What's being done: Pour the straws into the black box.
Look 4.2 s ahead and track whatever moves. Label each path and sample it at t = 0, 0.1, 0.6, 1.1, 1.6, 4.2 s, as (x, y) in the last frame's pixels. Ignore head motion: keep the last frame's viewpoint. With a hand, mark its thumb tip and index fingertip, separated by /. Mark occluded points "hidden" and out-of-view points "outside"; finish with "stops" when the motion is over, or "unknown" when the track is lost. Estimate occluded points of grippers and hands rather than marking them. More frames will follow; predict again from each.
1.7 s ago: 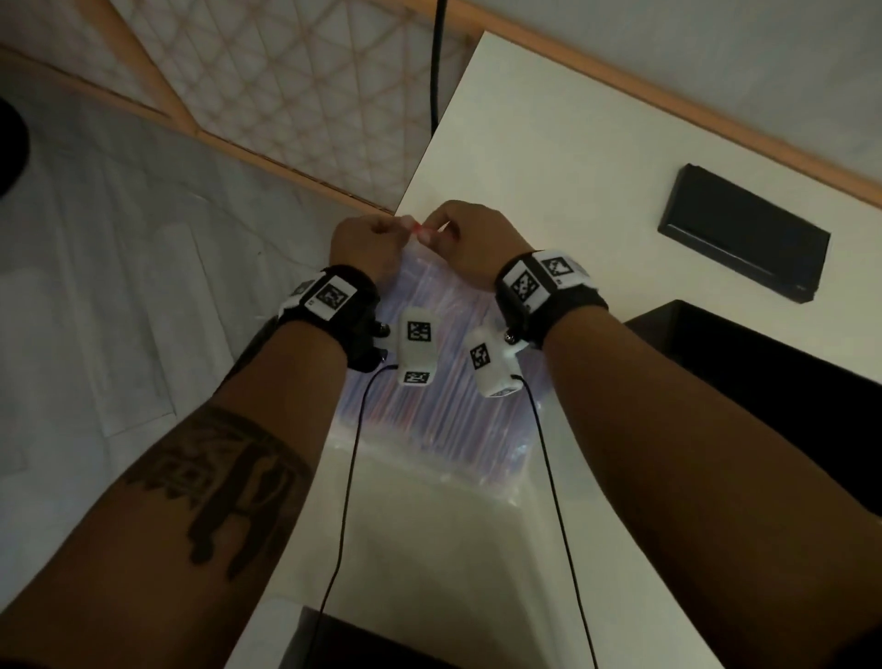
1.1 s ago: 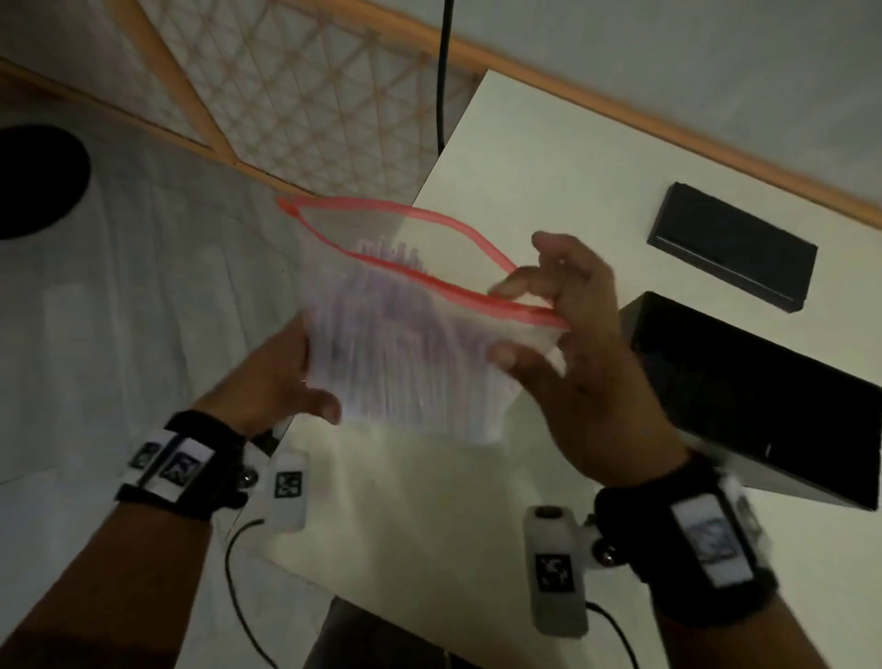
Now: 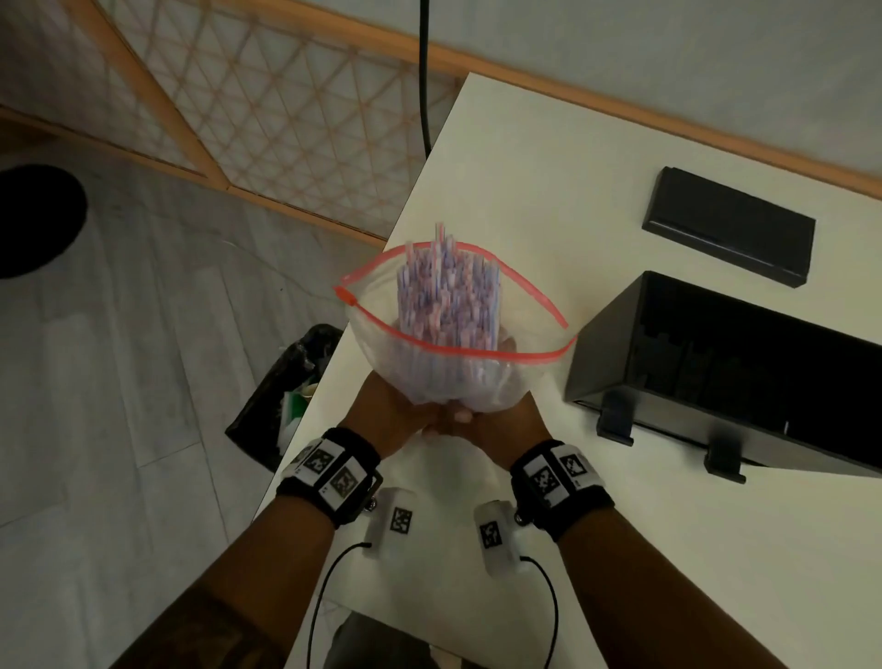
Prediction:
clear zip bag with red seal: (452, 334) (453, 340) (545, 350) outside outside (540, 246)
bunch of pink and blue striped straws: (448, 314) (451, 306) (575, 307) (864, 375) outside (800, 367)
left hand: (466, 414)/(442, 355) (470, 430)/(448, 385) (553, 424)/(494, 387) (804, 320)/(692, 339) (863, 309)/(796, 323) (482, 223)/(448, 175)
right hand: (420, 427)/(433, 377) (426, 421)/(448, 373) (428, 448)/(458, 409) (606, 361)/(614, 305) (758, 284)/(621, 255) (475, 402)/(478, 314)

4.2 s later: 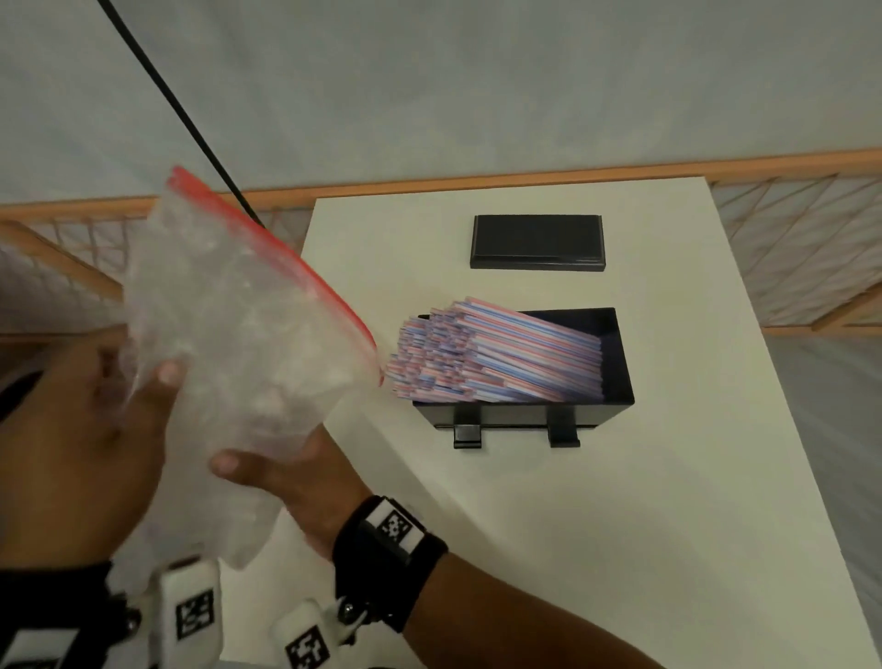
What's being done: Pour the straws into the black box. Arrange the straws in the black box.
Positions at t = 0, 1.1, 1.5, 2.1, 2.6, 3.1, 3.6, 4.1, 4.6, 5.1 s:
clear zip bag with red seal: (234, 352) (344, 377) stops
bunch of pink and blue striped straws: (493, 356) (484, 354) (488, 353) (482, 352) (472, 355) (476, 360) (475, 361) (466, 361) (467, 358) (474, 358)
left hand: (174, 357)/(164, 332) (322, 314)/(341, 312) (403, 288)/(429, 293) (420, 307)/(451, 300) (424, 306)/(447, 299) (410, 310)/(430, 302) (412, 304)/(448, 301) (399, 310)/(436, 303) (404, 313)/(440, 301) (410, 304)/(443, 289)
right hand: (214, 462)/(238, 400) (517, 430)/(548, 321) (515, 419)/(541, 298) (494, 426)/(520, 300) (480, 426)/(481, 316) (498, 437)/(482, 330) (500, 437)/(479, 333) (489, 431)/(468, 331) (487, 424)/(471, 332) (481, 419)/(479, 326)

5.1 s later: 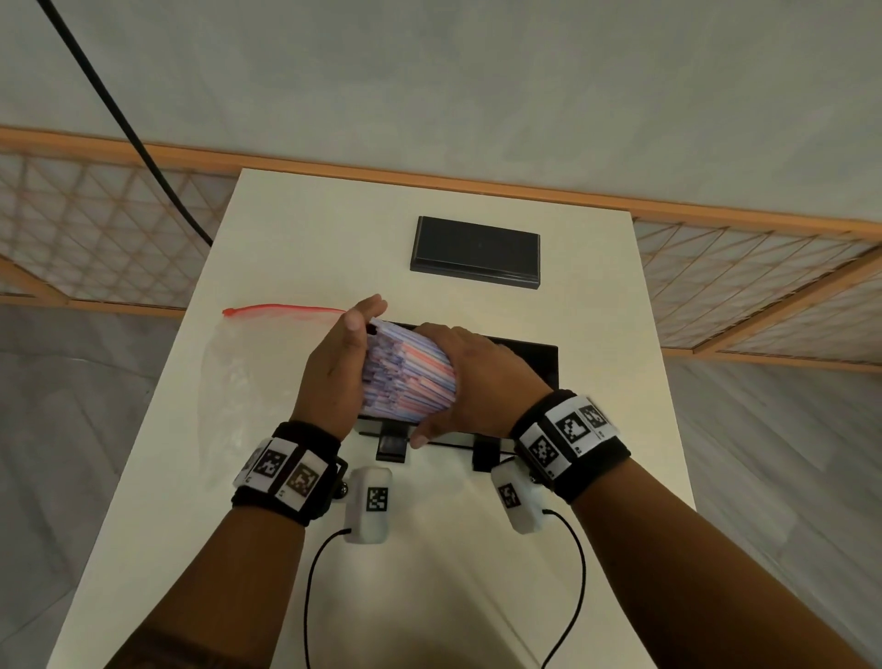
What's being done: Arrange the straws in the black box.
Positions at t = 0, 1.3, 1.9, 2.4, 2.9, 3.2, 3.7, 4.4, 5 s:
left hand: (346, 313)/(382, 296) (351, 330)/(390, 315) (343, 335)/(379, 315) (348, 337)/(382, 321) (346, 335)/(380, 314) (346, 339)/(377, 318) (356, 341)/(389, 323) stops
right hand: (411, 438)/(416, 338) (407, 437)/(405, 348) (399, 428)/(405, 338) (397, 438)/(383, 357) (387, 427)/(393, 335) (380, 420)/(394, 331) (390, 431)/(409, 335) (388, 448)/(380, 356) (390, 441)/(387, 357)

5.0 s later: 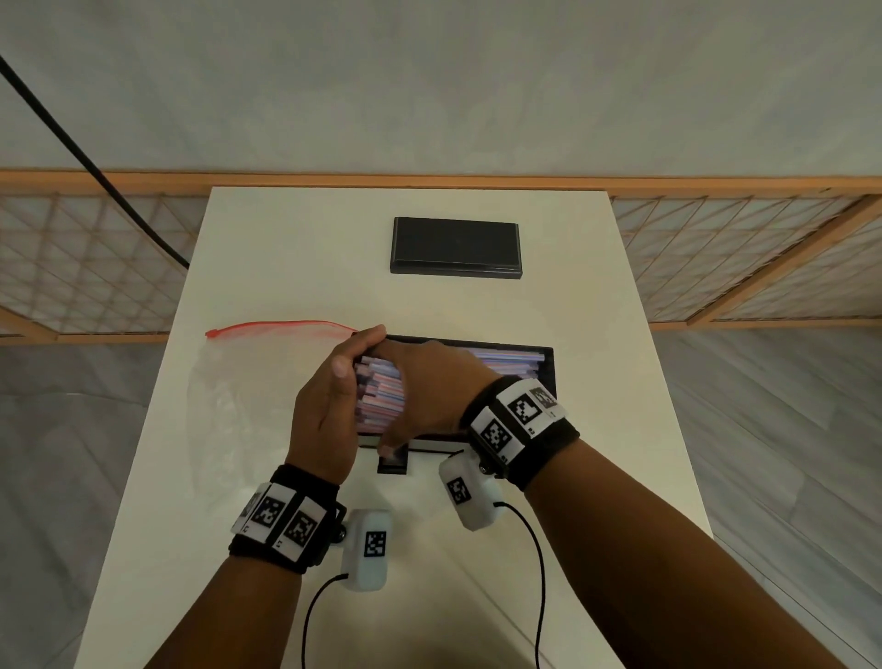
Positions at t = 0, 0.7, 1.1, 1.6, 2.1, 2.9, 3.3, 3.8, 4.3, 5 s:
bunch of pink and blue striped straws: (389, 388) (385, 390) (396, 389) (446, 379) (455, 374) (449, 379) (484, 389) (393, 398) (476, 389) (489, 392)
left hand: (334, 356)/(374, 330) (337, 354)/(373, 325) (332, 362)/(367, 327) (345, 356)/(379, 326) (345, 357)/(375, 327) (347, 371)/(377, 334) (339, 383)/(372, 336) (325, 375)/(360, 332) (348, 381)/(362, 338) (363, 395)/(366, 346)
right hand: (379, 448)/(369, 364) (379, 438)/(373, 353) (383, 452)/(383, 338) (390, 465)/(390, 367) (388, 460)/(391, 392) (389, 455)/(385, 398) (387, 433)/(378, 379) (393, 443)/(388, 389) (365, 459)/(368, 369) (371, 450)/(382, 373)

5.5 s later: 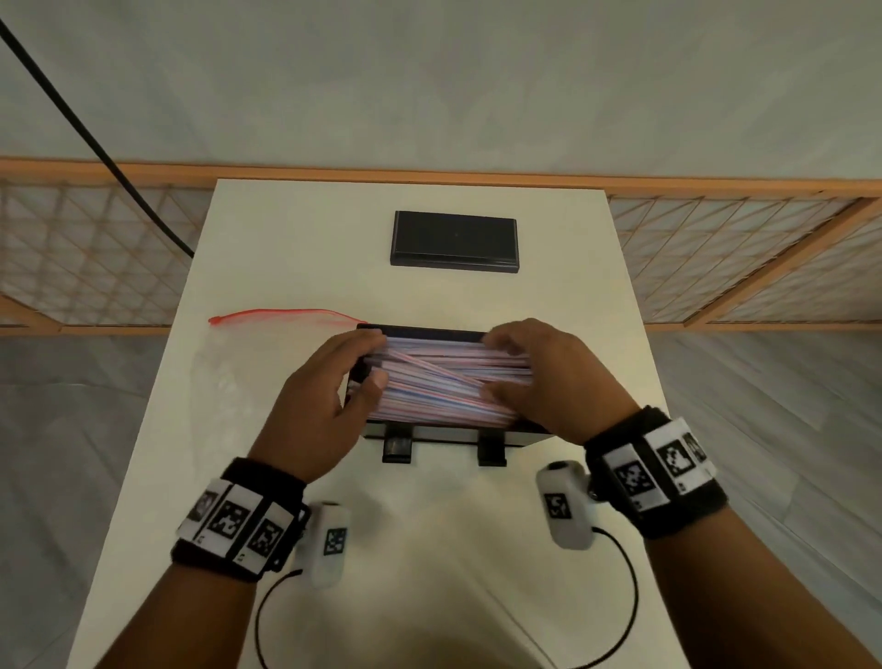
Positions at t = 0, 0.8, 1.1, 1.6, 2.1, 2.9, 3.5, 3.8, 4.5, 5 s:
bunch of pink and blue striped straws: (444, 381) (462, 371) (465, 367) (462, 361) (462, 359) (466, 364) (471, 367) (482, 378) (443, 384) (446, 383)
left hand: (380, 370)/(383, 333) (370, 360)/(390, 334) (381, 356)/(389, 328) (389, 358)/(394, 331) (386, 362)/(394, 341) (373, 368)/(382, 338) (372, 376)/(381, 345) (367, 386)/(377, 347) (386, 385)/(386, 345) (402, 380)/(402, 339)
right hand: (484, 389)/(486, 344) (398, 445)/(399, 383) (395, 447)/(399, 401) (385, 444)/(393, 417) (393, 446)/(396, 417) (385, 470)/(380, 392) (392, 459)/(383, 373) (384, 443)/(386, 366) (470, 405)/(478, 357) (484, 404)/(482, 401)

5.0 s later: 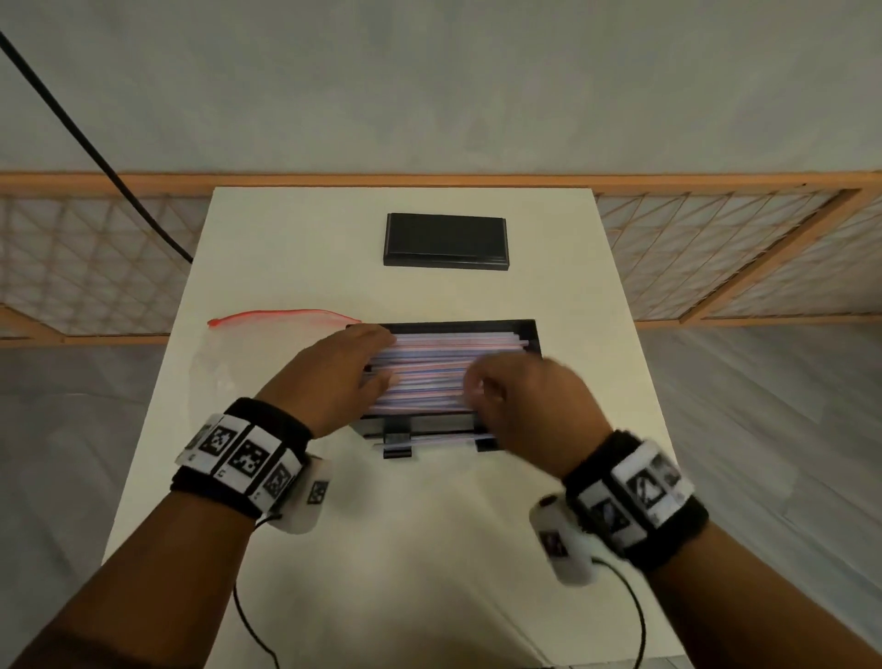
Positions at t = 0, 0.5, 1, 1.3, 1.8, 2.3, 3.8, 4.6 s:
single striped straw: (436, 441) (447, 437) (446, 403) (442, 373) hidden hidden hidden hidden
left hand: (393, 371)/(393, 332) (393, 363)/(400, 334) (362, 317)/(386, 308) (364, 323)/(385, 314) (407, 403)/(408, 345) (394, 404)/(403, 357) (398, 398)/(400, 341) (423, 392)/(403, 334)
right hand: (471, 391)/(470, 388) (448, 441)/(440, 441) (453, 398)/(442, 403) (467, 371)/(448, 376) (489, 402)/(474, 345) (489, 403)/(476, 356) (481, 390)/(467, 347) (457, 391)/(460, 333)

